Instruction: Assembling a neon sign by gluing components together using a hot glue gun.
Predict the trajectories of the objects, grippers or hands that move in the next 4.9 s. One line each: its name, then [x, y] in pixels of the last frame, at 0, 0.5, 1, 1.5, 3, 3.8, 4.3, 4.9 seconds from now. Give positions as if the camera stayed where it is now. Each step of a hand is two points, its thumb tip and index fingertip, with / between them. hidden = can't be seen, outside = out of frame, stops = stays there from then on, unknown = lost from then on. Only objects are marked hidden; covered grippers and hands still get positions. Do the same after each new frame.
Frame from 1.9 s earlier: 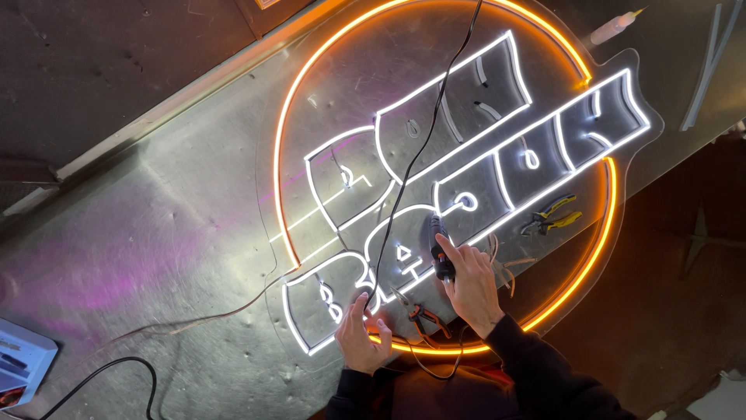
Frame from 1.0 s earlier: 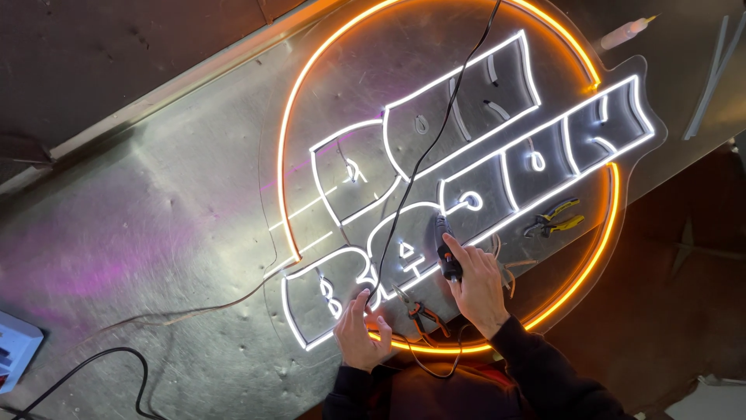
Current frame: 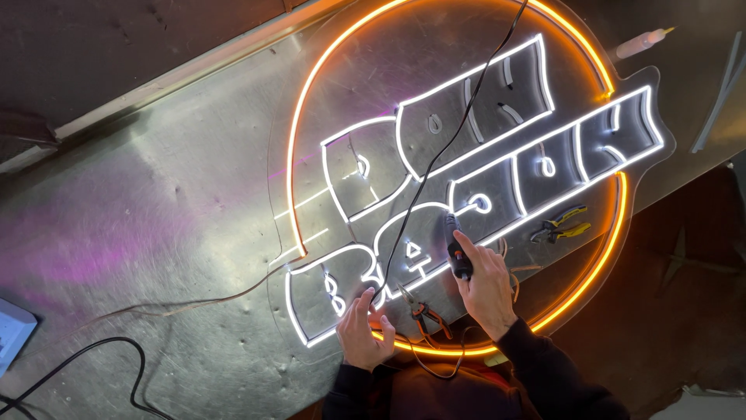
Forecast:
black hot glue gun: [458, 252] [486, 231] [486, 225] [483, 222] [483, 220] [484, 219] [482, 218] [499, 208]
right hand: [453, 266]/[459, 233] [482, 246]/[492, 226] [480, 238]/[491, 219] [478, 236]/[491, 217] [479, 232]/[487, 218] [478, 234]/[489, 216] [476, 232]/[487, 215] [498, 214]/[493, 204]

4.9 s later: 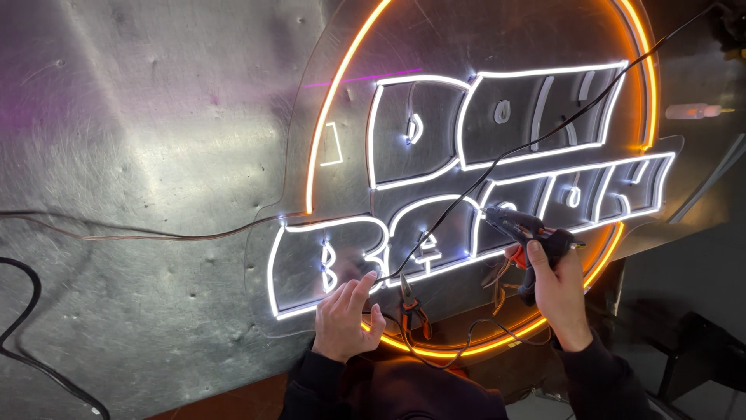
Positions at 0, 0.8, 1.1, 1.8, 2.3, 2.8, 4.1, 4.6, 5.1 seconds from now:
black hot glue gun: [530, 234] [521, 208] [521, 212] [513, 206] [504, 190] [502, 186] [515, 220] [511, 224] [508, 251]
black power cord: [425, 237] [437, 222] [435, 223] [434, 226] [436, 225] [434, 224] [429, 231] stops
left hand: [374, 306]/[371, 271] [385, 294]/[383, 269] stops
right hand: [532, 241]/[521, 228] [527, 215]/[527, 221] [522, 220]/[524, 226] [511, 215]/[521, 211] [500, 201]/[505, 188] [499, 197]/[508, 191] [519, 226]/[526, 231] [514, 232]/[523, 238] [512, 263]/[504, 261]

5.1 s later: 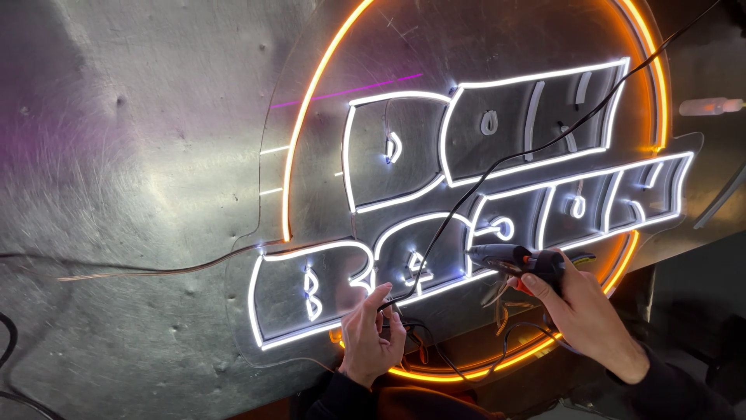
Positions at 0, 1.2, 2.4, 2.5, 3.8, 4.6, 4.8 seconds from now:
black hot glue gun: [521, 262] [528, 240] outside outside [548, 239] [552, 202] [543, 214]
black power cord: [430, 249] [428, 245] [428, 238] [435, 235] [442, 236] [434, 254] [443, 260]
left hand: [393, 314]/[386, 284] [392, 316]/[385, 286] [397, 312]/[396, 286] [398, 307]/[398, 286] [396, 310]/[402, 296] [428, 332]/[427, 323] [439, 339]/[446, 326]
right hand: [526, 276]/[519, 274] [533, 252]/[537, 250] outside outside [551, 259]/[555, 248] [563, 224]/[557, 184] [550, 239]/[555, 198]

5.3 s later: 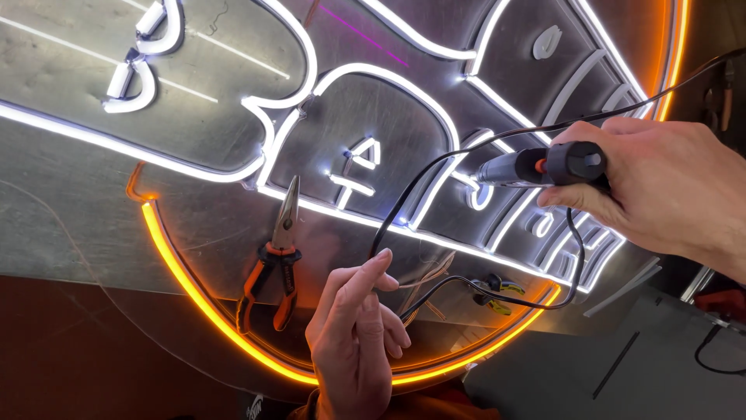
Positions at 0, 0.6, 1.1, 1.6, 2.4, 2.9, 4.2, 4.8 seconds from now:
black hot glue gun: [544, 166] [542, 170] [542, 171] [554, 165] [561, 136] [566, 138] [551, 130] [546, 138]
black power cord: [415, 181] [412, 187] [410, 185] [409, 180] [414, 159] [415, 161] [420, 166] [419, 166]
left hand: [365, 292]/[385, 256] [364, 294]/[383, 257] [361, 286]/[381, 252] [361, 283]/[380, 250] [365, 280]/[371, 238] [372, 274]/[367, 232] [372, 274]/[377, 238] [375, 273]/[380, 236]
right hand: [545, 200]/[569, 168] [540, 204]/[573, 176] [536, 202]/[571, 175] [546, 201]/[577, 168] [560, 157]/[573, 146] [561, 161]/[592, 150] [556, 145]/[571, 155] [548, 156]/[566, 157]

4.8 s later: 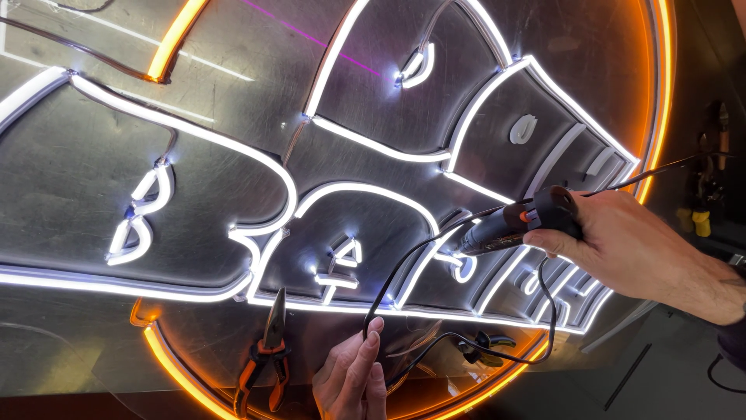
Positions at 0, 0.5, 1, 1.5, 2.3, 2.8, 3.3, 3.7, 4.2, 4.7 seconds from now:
black hot glue gun: [525, 222] [525, 224] [519, 224] [526, 232] [521, 234] [517, 237] [522, 238] [527, 252] outside [553, 408]
black power cord: [408, 253] [407, 255] [404, 253] [406, 252] [403, 254] [402, 256] [401, 253] [400, 252] [387, 241] [417, 239]
left hand: [371, 356]/[373, 328] [369, 357]/[371, 328] [370, 355]/[371, 328] [369, 355]/[370, 326] [367, 354]/[369, 326] [367, 356]/[368, 326] [366, 356]/[368, 326] [363, 357]/[362, 323] [351, 359]/[347, 316] [313, 387]/[330, 338]
right hand: [526, 242]/[544, 237] [534, 242]/[543, 241] [521, 242]/[532, 236] [527, 252]/[526, 241] [523, 255]/[527, 241] [515, 262]/[521, 244] [520, 263]/[535, 253] [536, 268]/[538, 259] outside [580, 410]/[544, 373]

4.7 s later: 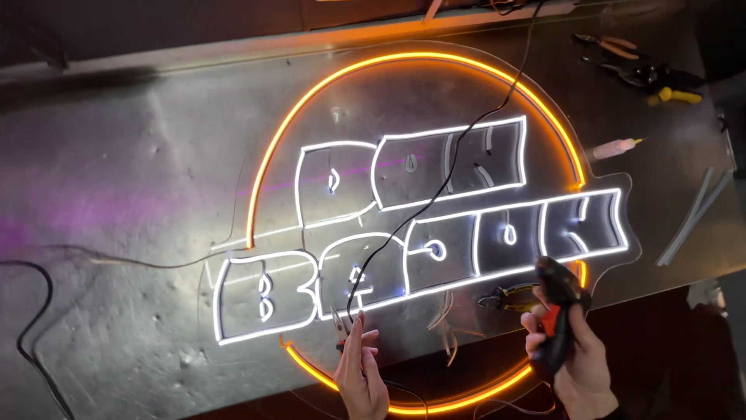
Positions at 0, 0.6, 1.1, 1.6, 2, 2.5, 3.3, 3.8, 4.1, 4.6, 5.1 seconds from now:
black hot glue gun: [557, 313] [452, 266] [437, 259] [434, 260] [434, 263] [439, 265] [439, 265] [447, 257] [449, 255] [455, 237] [450, 217]
black power cord: [385, 244] [372, 250] [370, 249] [367, 250] [365, 252] [364, 255] [364, 256] [363, 257] [362, 257] [363, 258] [365, 292]
left hand: [363, 348]/[357, 317] [351, 354]/[339, 322] [351, 352]/[337, 321] [349, 351]/[335, 321] [349, 353]/[333, 323] [350, 354]/[334, 321] [349, 356]/[332, 324] [347, 356]/[332, 324] [347, 355]/[332, 323] [351, 356]/[334, 324] [339, 392]/[350, 379]
right hand: [577, 304]/[540, 290] [444, 286]/[450, 247] [435, 280]/[436, 241] [433, 279]/[435, 242] [431, 280]/[435, 245] [439, 288]/[441, 252] [437, 283]/[439, 249] [447, 276]/[447, 246] [447, 271]/[447, 245] [463, 244]/[461, 235] [453, 218]/[459, 226]

